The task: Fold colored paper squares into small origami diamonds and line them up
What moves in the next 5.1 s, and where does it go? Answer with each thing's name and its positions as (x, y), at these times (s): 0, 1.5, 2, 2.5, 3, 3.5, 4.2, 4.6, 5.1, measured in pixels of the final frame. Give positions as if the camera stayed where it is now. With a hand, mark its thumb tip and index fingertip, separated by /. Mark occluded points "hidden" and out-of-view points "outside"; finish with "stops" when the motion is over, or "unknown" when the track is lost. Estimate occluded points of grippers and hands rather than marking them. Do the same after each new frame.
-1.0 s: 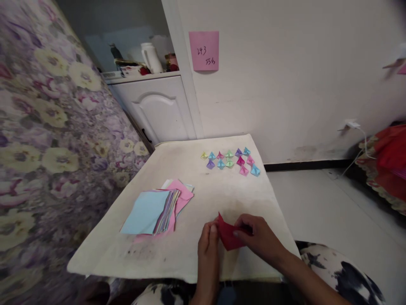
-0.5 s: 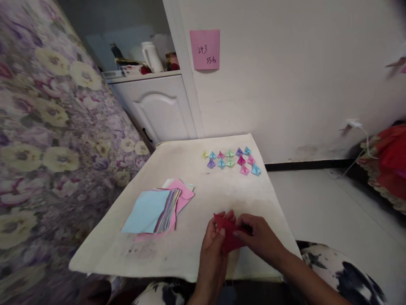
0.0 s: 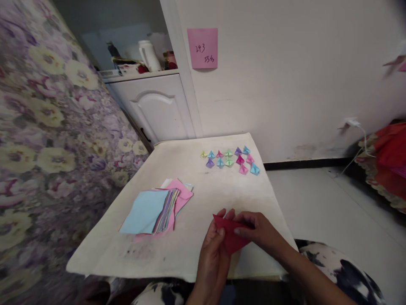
red origami paper: (231, 235) outside hidden hidden hidden hidden hidden hidden hidden
left hand: (222, 226)/(223, 212) outside unknown
right hand: (235, 232)/(233, 228) outside unknown

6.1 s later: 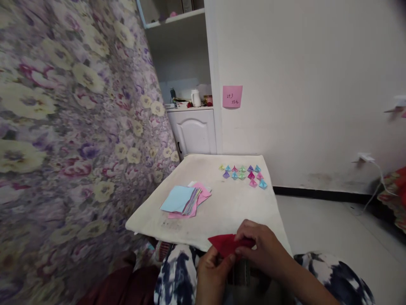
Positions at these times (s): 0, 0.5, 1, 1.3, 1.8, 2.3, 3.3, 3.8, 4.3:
red origami paper: (228, 244) (227, 209) (229, 206) (228, 208) (232, 213) (234, 220) (229, 216) stops
left hand: (237, 253)/(234, 242) (232, 213)/(230, 209) (235, 209)/(235, 205) (233, 210)/(234, 205) (230, 203)/(232, 210) (234, 215)/(237, 217) (222, 217)/(225, 219) (221, 217)/(226, 217) (221, 216)/(225, 214)
right hand: (243, 251)/(238, 249) (239, 215)/(236, 212) (241, 208)/(237, 209) (241, 209)/(237, 211) (240, 211)/(237, 215) (240, 216)/(237, 220) (237, 213)/(237, 220) (241, 216)/(235, 221) (234, 223)/(231, 220)

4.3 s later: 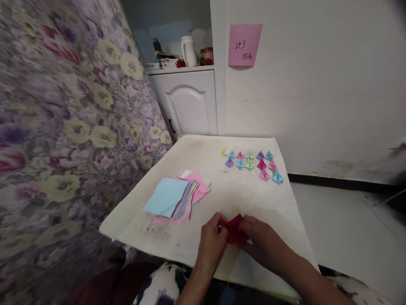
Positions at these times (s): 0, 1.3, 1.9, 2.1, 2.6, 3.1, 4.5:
red origami paper: (236, 230) (238, 217) (237, 215) (235, 215) (235, 215) (236, 211) (232, 214)
left hand: (224, 230)/(230, 228) (240, 227)/(239, 224) (238, 224)/(238, 215) (237, 223)/(236, 216) (239, 223)/(237, 215) (239, 221)/(238, 213) (232, 217)/(235, 216)
right hand: (243, 242)/(238, 237) (243, 225)/(240, 210) (245, 222)/(242, 211) (248, 221)/(246, 206) (249, 220)/(247, 213) (250, 219)/(250, 220) (248, 223)/(237, 222)

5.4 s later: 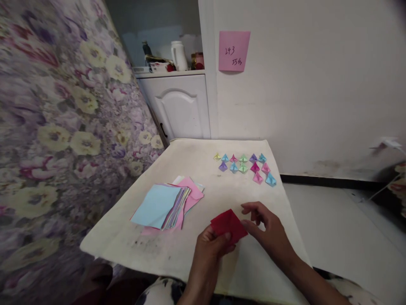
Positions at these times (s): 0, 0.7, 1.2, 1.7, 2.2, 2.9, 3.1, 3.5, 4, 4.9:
red origami paper: (228, 226) (239, 231) (237, 234) (231, 231) (231, 228) (223, 225) (224, 226) (227, 226) (231, 226) (232, 223)
left hand: (233, 233)/(230, 222) (242, 240)/(241, 228) (239, 238)/(230, 218) (235, 233)/(231, 233) (235, 233)/(235, 231) (231, 230)/(231, 223) (232, 231)/(231, 224) (235, 232)/(235, 225) (235, 232)/(237, 223) (228, 227)/(233, 225)
right hand: (244, 222)/(241, 212) (239, 220)/(240, 227) (235, 229)/(236, 228) (237, 228)/(240, 234) (240, 231)/(240, 228) (244, 229)/(234, 228) (242, 230)/(236, 229) (242, 233)/(239, 232) (242, 234)/(238, 235) (239, 231)/(234, 237)

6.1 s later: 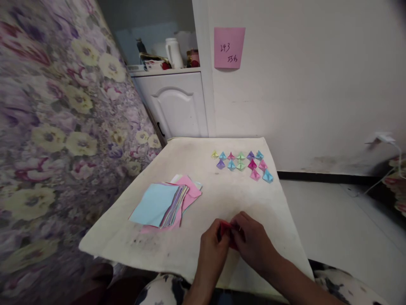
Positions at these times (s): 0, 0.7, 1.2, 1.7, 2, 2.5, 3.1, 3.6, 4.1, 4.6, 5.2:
red origami paper: (228, 231) (235, 229) (230, 221) (228, 222) (230, 226) (231, 228) (226, 224) stops
left hand: (228, 231)/(234, 230) (243, 241)/(239, 225) (233, 229)/(235, 229) (234, 228)/(234, 232) (237, 230)/(236, 235) (235, 229)/(233, 237) (230, 226)/(233, 231) (234, 228)/(234, 233) (231, 228)/(234, 231) (234, 228)/(236, 231) (230, 229)/(234, 234)
right hand: (238, 231)/(233, 232) (239, 226)/(240, 224) (236, 227)/(235, 224) (233, 225)/(235, 226) (233, 225)/(235, 225) (235, 225)/(235, 226) (240, 224)/(238, 217) (237, 225)/(236, 221) (235, 228)/(233, 229) (233, 228)/(232, 226) (239, 228)/(231, 229)

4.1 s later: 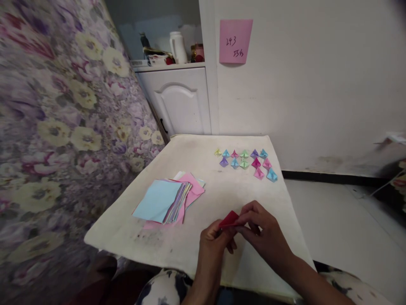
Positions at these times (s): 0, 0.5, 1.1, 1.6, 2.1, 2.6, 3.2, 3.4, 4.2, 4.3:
red origami paper: (230, 220) (232, 222) (231, 220) (227, 218) (232, 220) (237, 227) (241, 231) (240, 233) (235, 225) (235, 226)
left hand: (235, 226)/(238, 229) (238, 227)/(240, 230) (234, 227)/(238, 232) (220, 219)/(232, 228) (231, 223)/(236, 230) (239, 232)/(239, 236) (242, 235)/(240, 235) (241, 234)/(234, 222) (234, 226)/(235, 228) (234, 226)/(235, 229)
right hand: (240, 227)/(237, 227) (238, 227)/(237, 225) (243, 227)/(235, 228) (245, 232)/(229, 224) (239, 224)/(239, 208) (239, 220)/(240, 222) (240, 221)/(243, 225) (237, 224)/(242, 227) (237, 230)/(241, 231) (237, 230)/(242, 232)

